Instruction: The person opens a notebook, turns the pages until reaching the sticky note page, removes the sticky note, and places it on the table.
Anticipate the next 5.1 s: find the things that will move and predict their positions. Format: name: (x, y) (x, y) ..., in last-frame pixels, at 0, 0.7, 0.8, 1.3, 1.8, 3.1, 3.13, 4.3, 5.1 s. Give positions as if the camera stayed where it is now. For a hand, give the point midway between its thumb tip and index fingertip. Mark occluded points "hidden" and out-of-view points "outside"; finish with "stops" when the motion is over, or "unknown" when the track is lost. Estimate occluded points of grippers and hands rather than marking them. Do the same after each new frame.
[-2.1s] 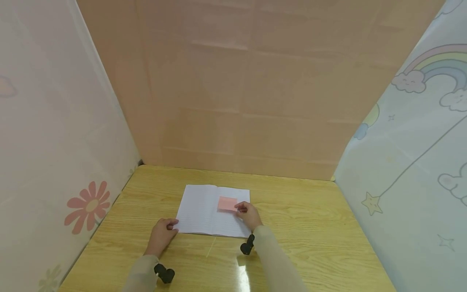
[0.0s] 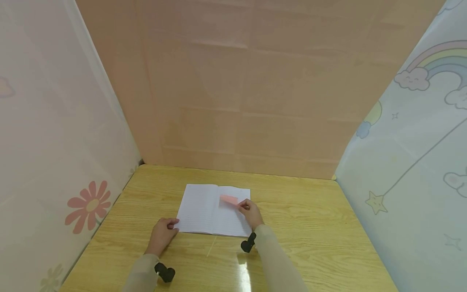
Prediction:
pink sticky note: (229, 200) (230, 198) (230, 198) (230, 197) (231, 197) (259, 197) (260, 197) (267, 204) (266, 206)
right hand: (241, 209) (243, 207) (243, 207) (244, 206) (245, 205) (274, 205) (274, 206) (280, 212) (280, 212)

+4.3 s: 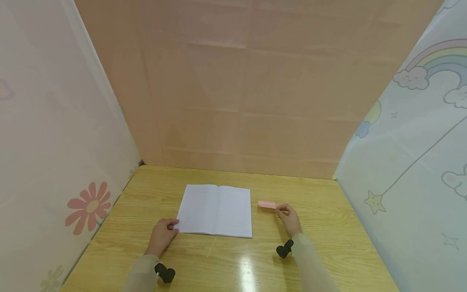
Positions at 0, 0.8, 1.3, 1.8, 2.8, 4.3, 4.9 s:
left hand: (178, 230) (178, 230) (179, 230) (179, 230) (178, 230) (175, 217) (174, 215)
right hand: (280, 212) (280, 212) (281, 211) (283, 207) (259, 211) (252, 236) (253, 236)

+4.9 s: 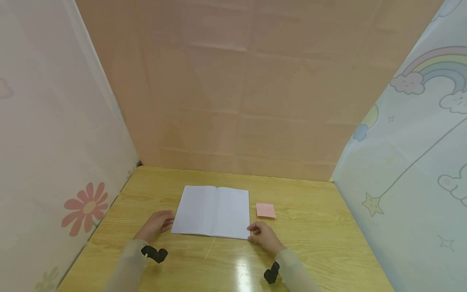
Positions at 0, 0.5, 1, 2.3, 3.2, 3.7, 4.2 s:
light blue notebook: (213, 212) (213, 212) (213, 211) (221, 210) (232, 211) stops
left hand: (172, 217) (173, 216) (173, 214) (202, 197) (230, 215) (231, 217) (222, 206)
right hand: (251, 238) (251, 238) (251, 238) (251, 238) (252, 238) (252, 238) (259, 224)

